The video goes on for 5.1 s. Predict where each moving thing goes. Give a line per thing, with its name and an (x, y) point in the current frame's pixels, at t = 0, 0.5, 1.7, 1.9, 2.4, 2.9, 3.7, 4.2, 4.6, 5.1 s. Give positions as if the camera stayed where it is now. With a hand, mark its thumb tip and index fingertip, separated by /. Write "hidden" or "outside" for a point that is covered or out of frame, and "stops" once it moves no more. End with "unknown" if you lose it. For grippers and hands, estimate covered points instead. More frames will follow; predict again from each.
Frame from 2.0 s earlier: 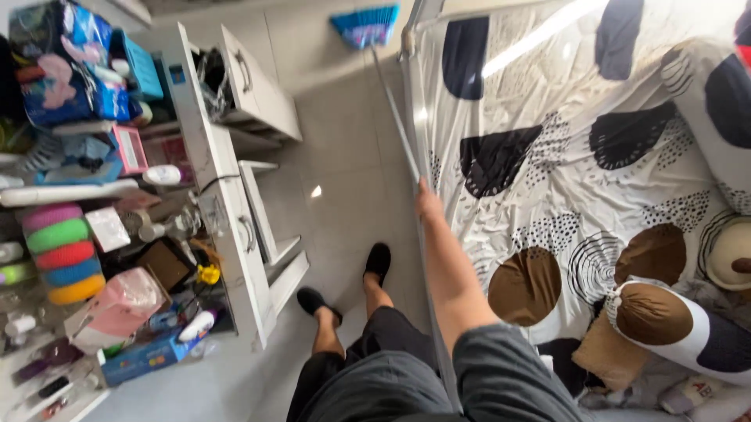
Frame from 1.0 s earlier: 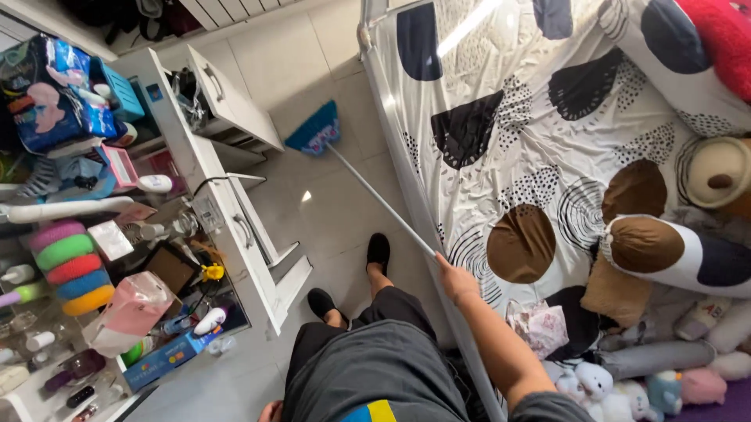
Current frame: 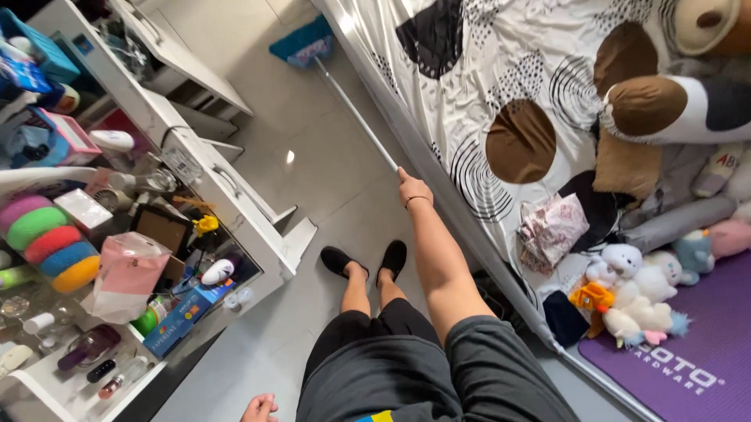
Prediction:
blue broom with gray handle: (349, 103) (431, 260) (418, 338) (404, 336) (380, 293) (389, 358) (329, 192) (405, 279) (405, 286) (442, 364)
right hand: (407, 183)/(399, 169) (489, 372)/(487, 349) outside outside outside outside (373, 289)/(359, 295) (444, 375)/(434, 381) outside outside

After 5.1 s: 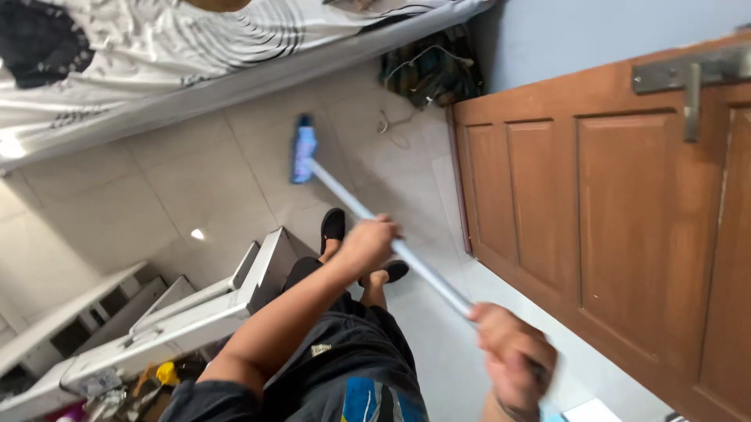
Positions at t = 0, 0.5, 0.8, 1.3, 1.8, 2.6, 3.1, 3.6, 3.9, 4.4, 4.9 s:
blue broom with gray handle: (357, 207) (380, 195) (406, 220) (432, 227) (456, 286) (517, 324) (502, 339) (560, 414) (526, 344) (542, 405) outside
left hand: (390, 244)/(397, 241) (387, 223)/(393, 219) (410, 261)/(407, 259) (415, 245)/(414, 242) (424, 317)/(425, 318) (477, 328)/(472, 324) (449, 336)/(449, 336) (506, 412)/(502, 410) (474, 335)/(472, 332) (492, 392)/(492, 388) outside
right hand: (504, 347)/(494, 358) (457, 293)/(446, 300) (520, 388)/(512, 408) (493, 353)/(474, 355) outside outside outside outside outside outside outside

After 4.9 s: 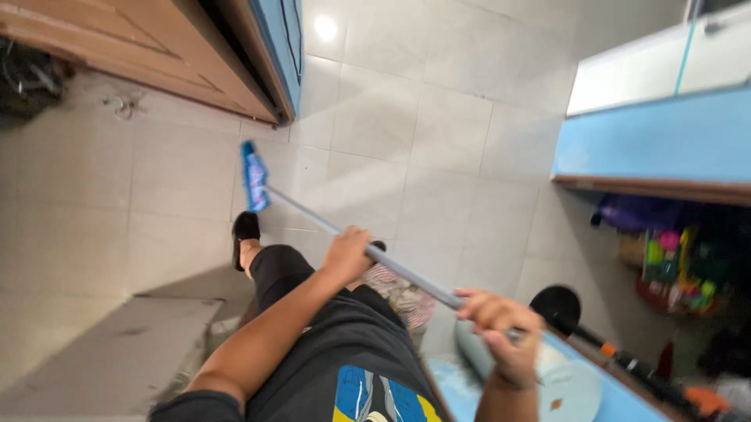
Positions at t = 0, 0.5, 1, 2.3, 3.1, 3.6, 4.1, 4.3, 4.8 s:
blue broom with gray handle: (325, 224) (320, 212) (462, 20) outside outside outside outside outside outside
left hand: (370, 253)/(369, 250) (346, 213)/(343, 204) (472, 48)/(462, 55) outside outside outside outside outside outside
right hand: (484, 333)/(482, 342) (401, 187)/(402, 202) (549, 9)/(568, 45) outside outside outside outside outside outside

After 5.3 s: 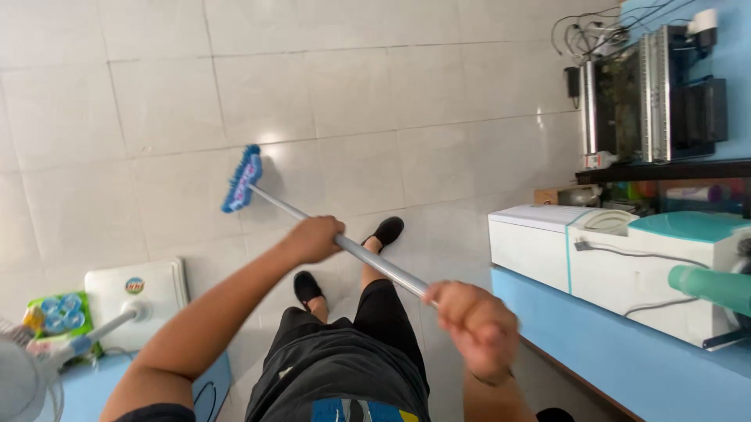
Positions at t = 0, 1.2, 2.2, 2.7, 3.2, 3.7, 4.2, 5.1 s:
blue broom with gray handle: (298, 213) (330, 84) outside outside outside outside outside outside
left hand: (344, 246)/(337, 243) (335, 139)/(332, 138) outside outside/(209, 14) outside outside outside outside
right hand: (490, 326)/(469, 342) (441, 66)/(433, 80) outside outside outside outside outside outside

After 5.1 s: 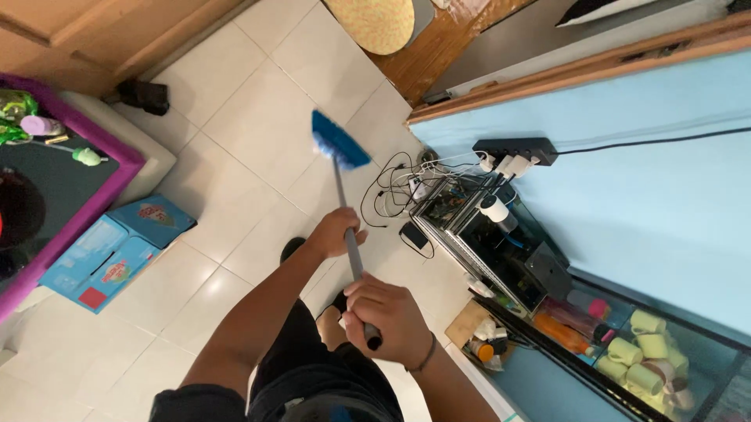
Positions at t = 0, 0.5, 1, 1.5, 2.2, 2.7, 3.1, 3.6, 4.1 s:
blue broom with gray handle: (344, 204) (365, 254) (336, 287) outside (260, 279) outside outside outside outside
left hand: (365, 233)/(349, 238) (432, 266)/(413, 271) (372, 270)/(376, 274) (281, 404)/(280, 401) (321, 221)/(314, 225) (261, 357)/(256, 352) outside outside outside
right hand: (345, 313)/(356, 325) outside (406, 387)/(410, 386) outside outside/(311, 406) outside outside outside outside

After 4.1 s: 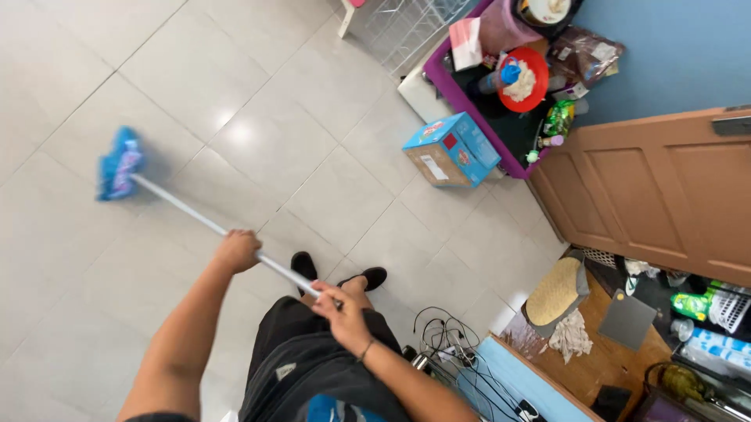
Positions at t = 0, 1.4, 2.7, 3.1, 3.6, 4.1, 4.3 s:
blue broom with gray handle: (197, 216) outside outside outside outside outside outside
left hand: (258, 257)/(256, 256) (334, 4)/(319, 5) (114, 1)/(122, 6) (47, 56)/(50, 58) outside outside outside
right hand: (318, 298)/(317, 308) outside outside outside unknown

